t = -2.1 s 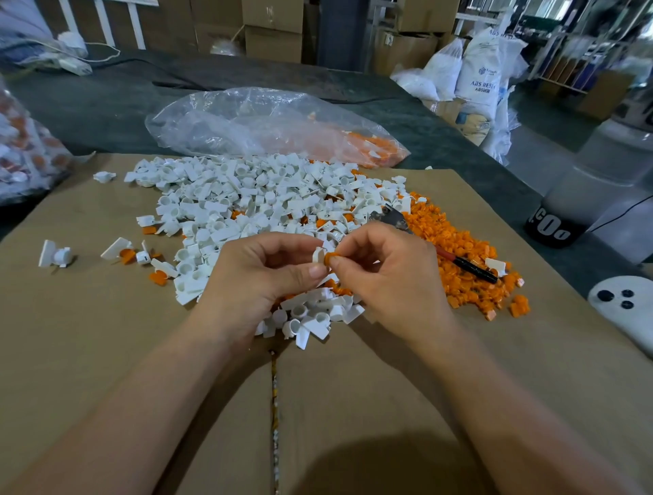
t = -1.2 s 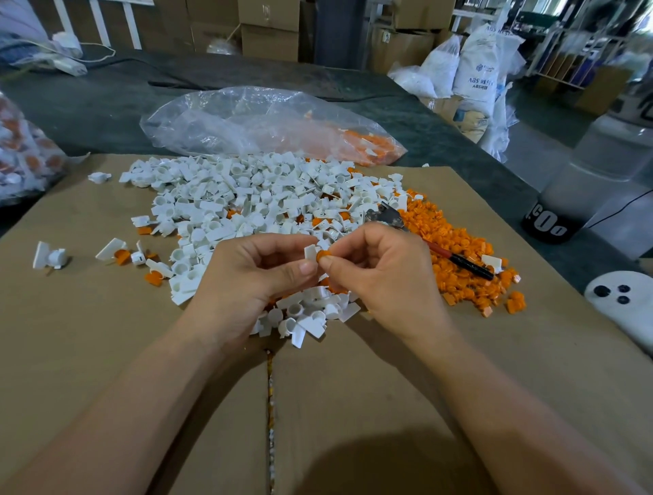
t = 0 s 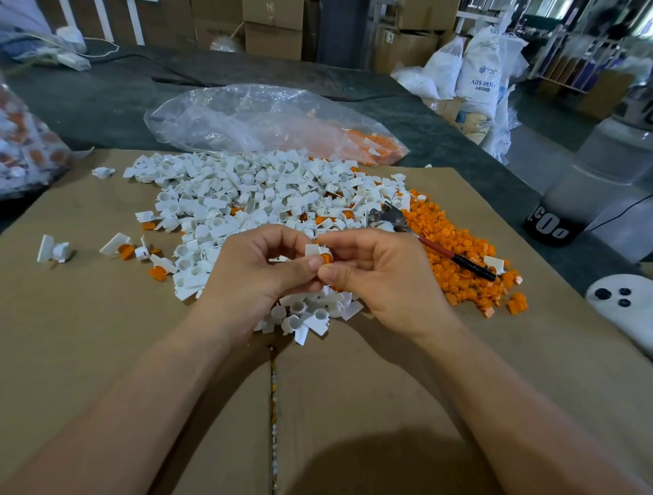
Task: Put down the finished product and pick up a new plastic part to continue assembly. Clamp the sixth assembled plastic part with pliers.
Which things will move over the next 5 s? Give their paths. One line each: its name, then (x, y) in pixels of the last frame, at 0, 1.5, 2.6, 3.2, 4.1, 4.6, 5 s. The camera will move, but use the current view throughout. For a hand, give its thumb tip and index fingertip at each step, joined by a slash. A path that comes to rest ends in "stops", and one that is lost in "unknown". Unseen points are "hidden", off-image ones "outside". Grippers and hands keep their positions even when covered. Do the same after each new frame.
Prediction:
red and black handled pliers: (433, 246) (433, 246) (433, 246) (433, 246) (407, 243) (396, 195) (337, 238)
white and orange plastic assembly: (319, 254) (309, 259) (315, 258) (314, 260) (306, 251) (288, 232) (270, 218)
left hand: (324, 266)/(320, 258) (311, 272)/(310, 268) (321, 270)/(312, 264) (318, 272)/(315, 265) (309, 264)/(306, 257) (295, 238)/(289, 234) (277, 222)/(274, 222)
right hand: (313, 274)/(313, 236) (316, 276)/(304, 246) (315, 278)/(310, 237) (317, 277)/(319, 229) (397, 278)/(422, 244) (398, 223)/(392, 197) (337, 261)/(340, 208)

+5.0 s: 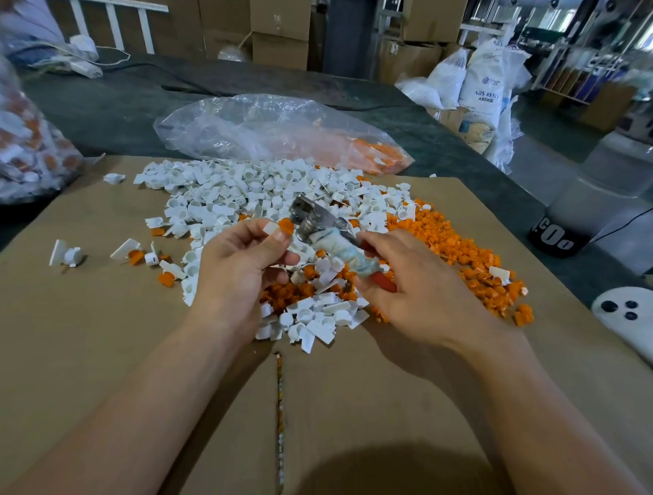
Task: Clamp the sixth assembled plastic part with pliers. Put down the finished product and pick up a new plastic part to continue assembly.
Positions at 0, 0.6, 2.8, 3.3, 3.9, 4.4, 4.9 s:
red and black handled pliers: (345, 247) (337, 256) (407, 236) (404, 248) (431, 261) stops
white and orange plastic assembly: (281, 228) (281, 230) hidden (173, 257) stops
left hand: (286, 231)/(283, 230) (290, 235)/(288, 233) (186, 228)/(187, 215) (305, 271)/(302, 256) (295, 273)/(304, 276) (304, 275)/(302, 270) (312, 268)/(307, 269)
right hand: (344, 270)/(348, 218) (338, 284)/(339, 271) (389, 263)/(421, 221) (381, 272)/(418, 237) (374, 258)/(375, 253) (364, 283)/(356, 273) (358, 258)/(343, 245)

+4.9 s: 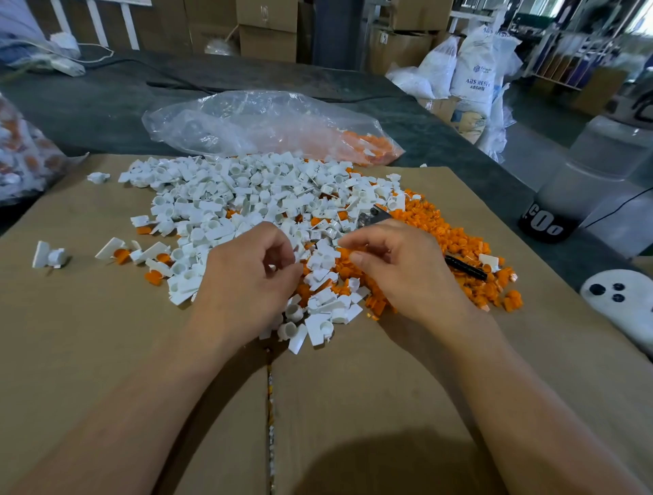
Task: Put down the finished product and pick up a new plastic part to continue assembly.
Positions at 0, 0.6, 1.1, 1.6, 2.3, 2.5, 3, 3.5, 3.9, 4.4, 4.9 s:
white plastic part: hidden (306, 254) (314, 261) (315, 265) (299, 259) (300, 256) (300, 258) (293, 256) (293, 257) stops
orange plastic cap: (345, 252) (323, 253) (323, 258) (324, 265) (311, 267) (313, 264) (312, 267) (306, 265) (308, 264) (308, 263) (311, 268)
left hand: (301, 260)/(295, 261) (310, 258)/(320, 244) (323, 272)/(327, 257) (323, 277)/(327, 261) (309, 272)/(306, 263) (313, 269)/(310, 261) (310, 270)/(309, 265) (303, 276)/(300, 267) (305, 273)/(301, 266) (309, 275)/(304, 271) (308, 277)/(307, 275)
right hand: (348, 249)/(332, 236) (322, 255)/(325, 247) (320, 257)/(321, 260) (321, 264)/(325, 271) (299, 281)/(294, 241) (303, 278)/(294, 242) (301, 281)/(297, 249) (309, 282)/(292, 249) (312, 278)/(294, 250) (305, 278)/(300, 256) (307, 278)/(300, 238)

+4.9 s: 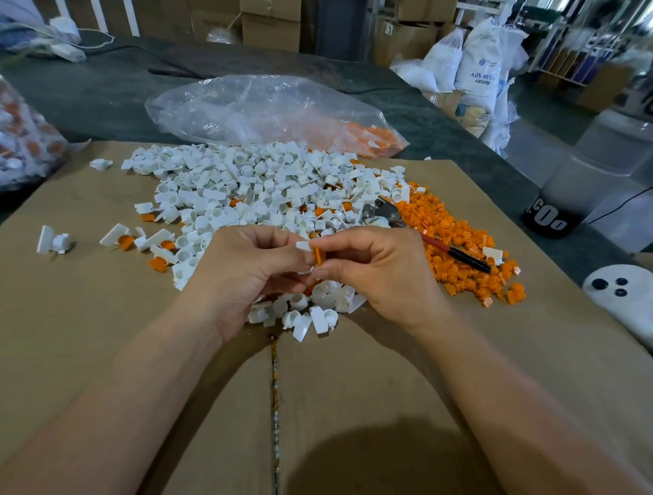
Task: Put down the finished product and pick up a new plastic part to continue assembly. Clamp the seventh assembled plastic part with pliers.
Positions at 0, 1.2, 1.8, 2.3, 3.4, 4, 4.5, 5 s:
red and black handled pliers: (428, 241) (428, 241) (428, 241) (428, 241) (406, 228) (345, 223) (329, 238) (325, 243)
white plastic part: (304, 246) (300, 242) (302, 246) (303, 250) (288, 239) (268, 217) (262, 212) (264, 222)
orange plastic cap: (317, 255) (313, 253) (315, 256) (315, 259) (303, 242) (283, 217) (276, 211) (274, 218)
left hand: (314, 264)/(313, 262) (315, 261)/(308, 255) (310, 265)/(309, 259) (314, 271)/(310, 263) (304, 253)/(297, 246) (283, 220)/(278, 218) (278, 213)/(272, 214) (276, 222)/(274, 223)
right hand: (313, 265)/(307, 225) (313, 267)/(303, 224) (314, 263)/(311, 217) (312, 266)/(306, 239) (411, 252)/(424, 226) (367, 254)/(353, 213) (350, 267)/(336, 226) (355, 270)/(346, 267)

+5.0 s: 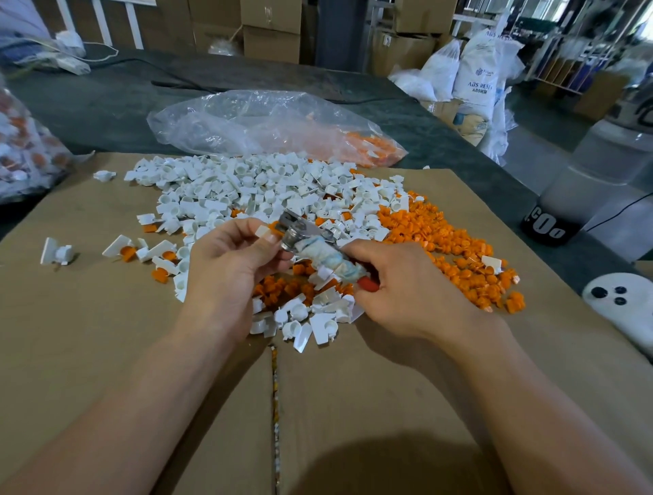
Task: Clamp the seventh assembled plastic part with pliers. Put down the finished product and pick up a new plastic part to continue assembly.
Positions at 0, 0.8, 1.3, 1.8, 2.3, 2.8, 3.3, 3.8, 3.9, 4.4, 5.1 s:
red and black handled pliers: (324, 253) (352, 227) (403, 219) (405, 236) (400, 250) (441, 258) stops
white plastic part: (264, 233) (252, 219) (184, 234) (117, 250) stops
orange plastic cap: (274, 229) (263, 215) (218, 227) (173, 240) (128, 252) stops
left hand: (276, 232)/(275, 234) (265, 217)/(273, 227) unknown
right hand: (355, 279)/(346, 277) (360, 254)/(365, 219) (394, 248)/(420, 206) (390, 261)/(421, 223) (375, 267)/(411, 239) (387, 227)/(401, 210) (378, 242)/(377, 237) (359, 277)/(347, 264) (358, 277)/(345, 264) (352, 274)/(344, 268) (350, 274)/(339, 268)

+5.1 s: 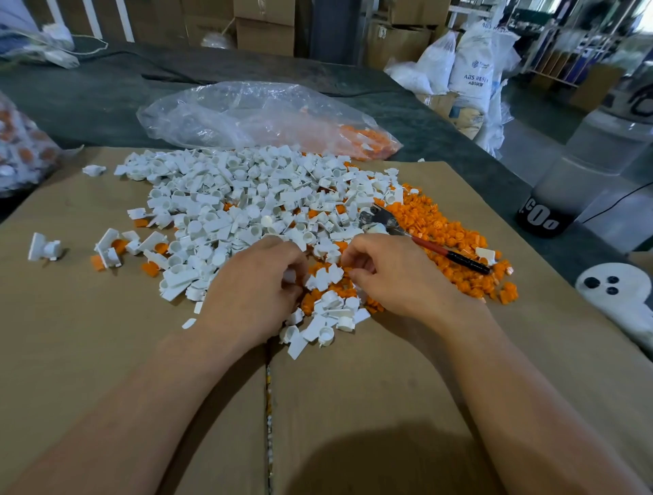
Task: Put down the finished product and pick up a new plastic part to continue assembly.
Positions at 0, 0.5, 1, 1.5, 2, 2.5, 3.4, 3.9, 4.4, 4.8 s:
white plastic part: (290, 276) (298, 247) (306, 244) (315, 261) (312, 265) (303, 249) (299, 244) stops
orange plastic cap: hidden (349, 252) (334, 235) (321, 255) (320, 259) (317, 243) (313, 253) (313, 258) (312, 255) (310, 252)
left hand: (299, 279)/(309, 269) (306, 245)/(309, 236) (301, 247)/(310, 233) (317, 261)/(323, 242) (313, 264)/(325, 252) (302, 257)/(309, 247) (313, 259)/(303, 256) (314, 266)/(305, 259) (313, 263)/(307, 259) (309, 265)/(300, 260)
right hand: (345, 266)/(334, 261) (344, 248)/(335, 240) (332, 236)/(314, 212) (319, 255)/(315, 252) (312, 261)/(319, 249) (316, 256)/(305, 218) (306, 271)/(305, 229) (311, 271)/(309, 221) (306, 276)/(308, 220) (314, 269)/(304, 222)

